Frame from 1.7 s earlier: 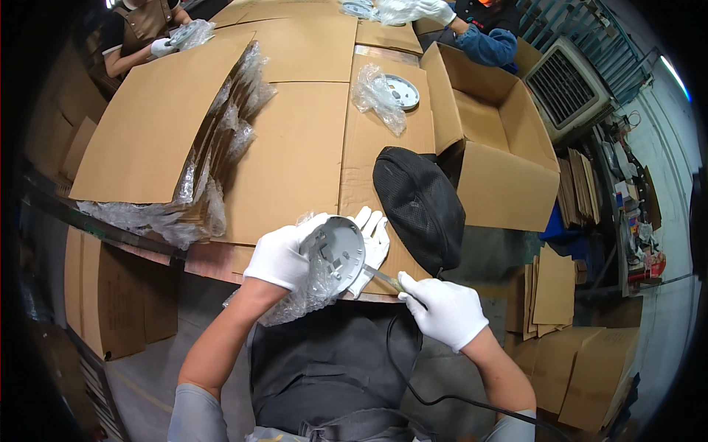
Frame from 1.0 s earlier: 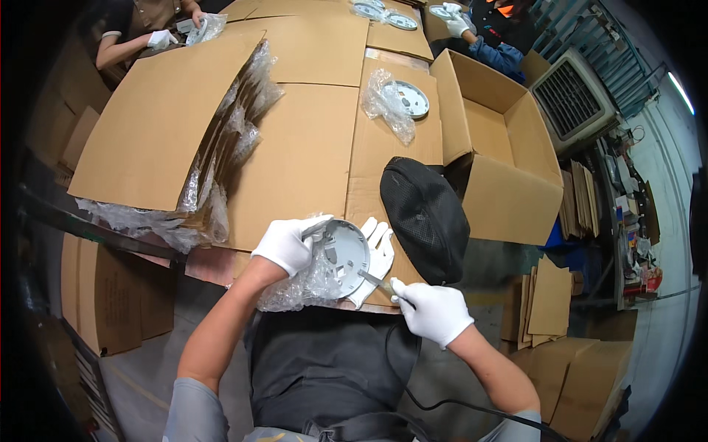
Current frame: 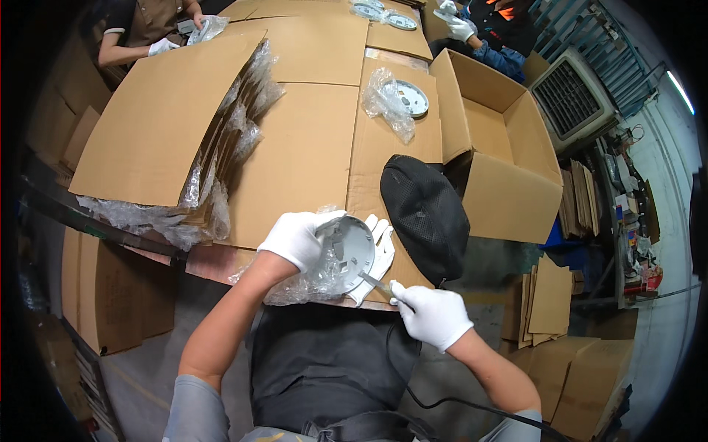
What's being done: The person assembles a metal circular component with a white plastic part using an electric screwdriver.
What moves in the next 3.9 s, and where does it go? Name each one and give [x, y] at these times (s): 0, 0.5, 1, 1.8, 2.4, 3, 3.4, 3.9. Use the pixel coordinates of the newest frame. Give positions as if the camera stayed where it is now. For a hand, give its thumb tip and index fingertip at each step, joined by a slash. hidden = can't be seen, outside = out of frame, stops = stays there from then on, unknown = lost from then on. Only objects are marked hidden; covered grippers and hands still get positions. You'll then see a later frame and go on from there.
left hand: [322, 237]/[340, 218] [319, 250]/[306, 219] [316, 245]/[329, 222] [319, 224]/[332, 216] [308, 245]/[309, 215] [309, 244]/[317, 217] [318, 259]/[295, 227] [314, 232]/[323, 217]
right hand: [400, 302]/[395, 289] [387, 307]/[387, 289] [410, 301]/[406, 284] [403, 292]/[402, 286] [402, 298]/[399, 281] [394, 296]/[392, 287] [384, 304]/[385, 287] [404, 293]/[402, 277]

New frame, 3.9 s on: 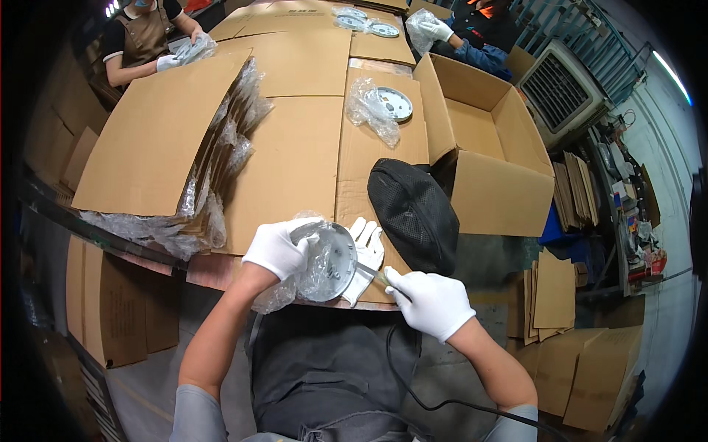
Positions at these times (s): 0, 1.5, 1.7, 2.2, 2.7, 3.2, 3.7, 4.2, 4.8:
flat metal file with yellowish handle: [379, 277] [376, 282] [372, 283] [367, 289] [373, 296] [376, 279] [374, 280] [376, 285] [370, 285]
left hand: [305, 237]/[313, 222] [310, 237]/[323, 216] [312, 241]/[326, 219] [300, 234]/[306, 219] [296, 258]/[298, 233] [307, 247]/[326, 231] [303, 240]/[321, 228] [311, 235]/[330, 225] [303, 238]/[321, 223]
right hand: [396, 292]/[393, 276] [393, 291]/[390, 277] [386, 292]/[386, 286] [380, 303]/[378, 286] [385, 309]/[383, 290] [392, 290]/[393, 284] [391, 289]/[387, 281] [393, 292]/[391, 282] [387, 298]/[384, 283]

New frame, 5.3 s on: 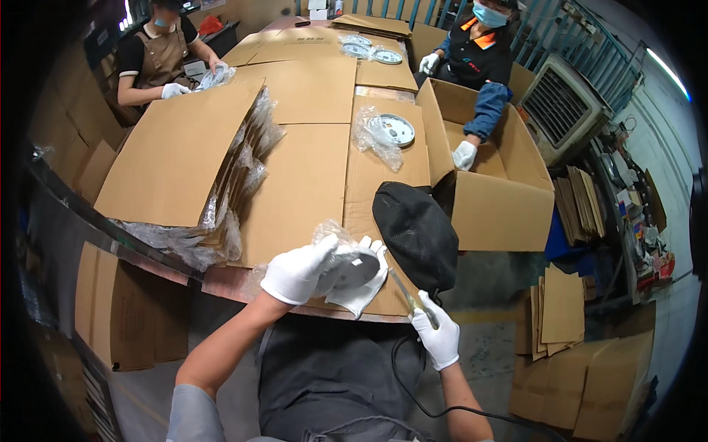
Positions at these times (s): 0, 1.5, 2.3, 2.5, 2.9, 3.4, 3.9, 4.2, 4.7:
round metal plate in bubble wrap: [346, 266] [331, 284] [325, 271] [336, 233] [332, 225] [373, 130] [380, 124] stops
flat metal file with yellowish handle: [409, 299] [378, 295] [388, 297] [417, 295] [410, 300] [387, 303] [378, 314] [381, 313] [395, 294]
left hand: [326, 264]/[337, 243] [317, 262]/[333, 251] [307, 257]/[316, 233] [311, 241]/[325, 211] [318, 236]/[336, 218] [357, 126]/[346, 93] [363, 111]/[360, 106] [375, 112]/[367, 113] [248, 154]/[231, 151]
right hand: [411, 314]/[421, 294] [393, 304]/[396, 298] [401, 308]/[402, 294] [424, 308]/[426, 294] [422, 314]/[424, 302] [396, 314]/[396, 305] [387, 323]/[387, 311] [392, 322]/[389, 313] [411, 306]/[405, 298]

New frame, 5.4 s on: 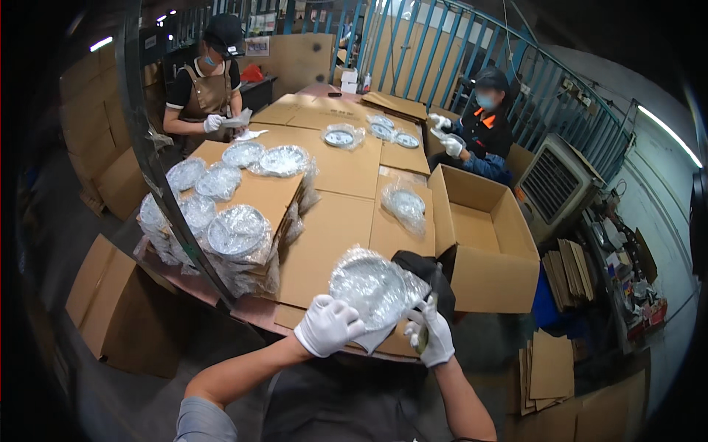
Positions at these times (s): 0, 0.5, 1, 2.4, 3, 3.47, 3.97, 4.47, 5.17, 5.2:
round metal plate in bubble wrap: [370, 290] [367, 326] [364, 326] [365, 332] [358, 321] [356, 323] [363, 313] stops
flat metal file with yellowish handle: [427, 315] [423, 314] [412, 323] [417, 325] [394, 353] [401, 337] [392, 336] stops
left hand: [353, 331]/[354, 329] [346, 337]/[344, 318] [341, 328]/[341, 314] [343, 337]/[346, 342] [333, 323]/[335, 327] [336, 313]/[336, 297] [347, 311]/[360, 297] [346, 311]/[357, 296] [336, 307]/[351, 293] [336, 308]/[351, 293]
right hand: [422, 307]/[409, 301] [398, 324]/[398, 321] [394, 337]/[389, 338] [394, 336]/[394, 328] [380, 359]/[375, 354] [411, 352]/[414, 329] [406, 345]/[407, 336] [405, 340]/[409, 341] [406, 343]/[405, 336] [404, 341]/[404, 335]

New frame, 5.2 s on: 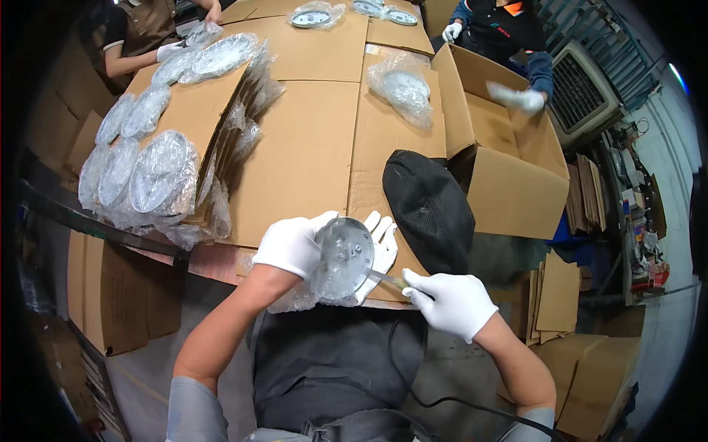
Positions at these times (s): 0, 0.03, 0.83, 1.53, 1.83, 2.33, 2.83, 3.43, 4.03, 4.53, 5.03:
flat metal file with yellowish handle: [395, 282] [391, 281] [384, 288] [393, 278] [386, 271] [389, 277] [391, 278] [386, 282] [397, 289] [389, 276] [390, 279]
left hand: [316, 240]/[335, 218] [316, 242]/[335, 219] [312, 225]/[314, 210] [313, 240]/[327, 222] [320, 240]/[338, 221] [316, 235]/[334, 221] [324, 233]/[344, 217] [323, 231]/[334, 222] [308, 247]/[318, 225] [333, 235]/[347, 223] [328, 229]/[339, 222]
right hand: [413, 291]/[411, 277] [410, 289]/[410, 277] [398, 301]/[398, 285] [410, 290]/[411, 279] [401, 285]/[404, 278] [407, 288]/[404, 275] [408, 286]/[406, 274] [401, 295]/[398, 283] [413, 304]/[413, 284] [404, 288]/[409, 283] [405, 289]/[402, 279]

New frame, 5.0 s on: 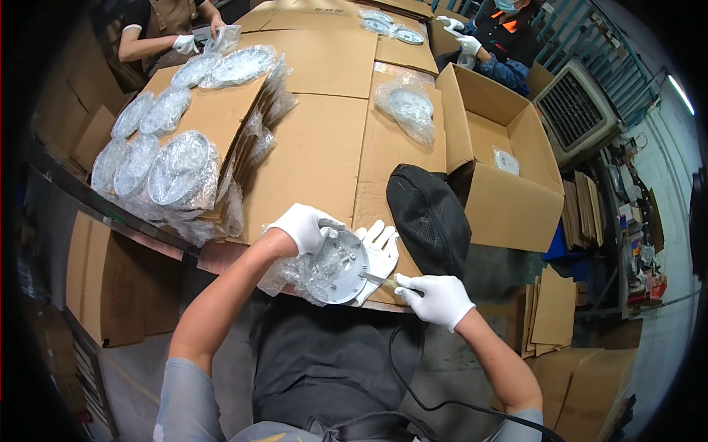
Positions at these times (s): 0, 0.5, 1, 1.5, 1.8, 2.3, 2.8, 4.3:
flat metal file with yellowish handle: [386, 283] [384, 288] [383, 285] [377, 290] [374, 293] [393, 293] [389, 283] [381, 289]
left hand: [330, 234]/[339, 228] [330, 231]/[338, 226] [337, 233]/[344, 229] [333, 229]/[342, 226] [306, 223]/[310, 216] [305, 239]/[311, 215] [329, 241]/[349, 228] [322, 229]/[335, 221]
right hand: [400, 292]/[398, 283] [400, 296]/[399, 286] [399, 294]/[398, 285] [393, 299]/[392, 288] [388, 303]/[389, 292] [407, 306]/[407, 288] [400, 292]/[404, 288] [394, 298]/[394, 288]

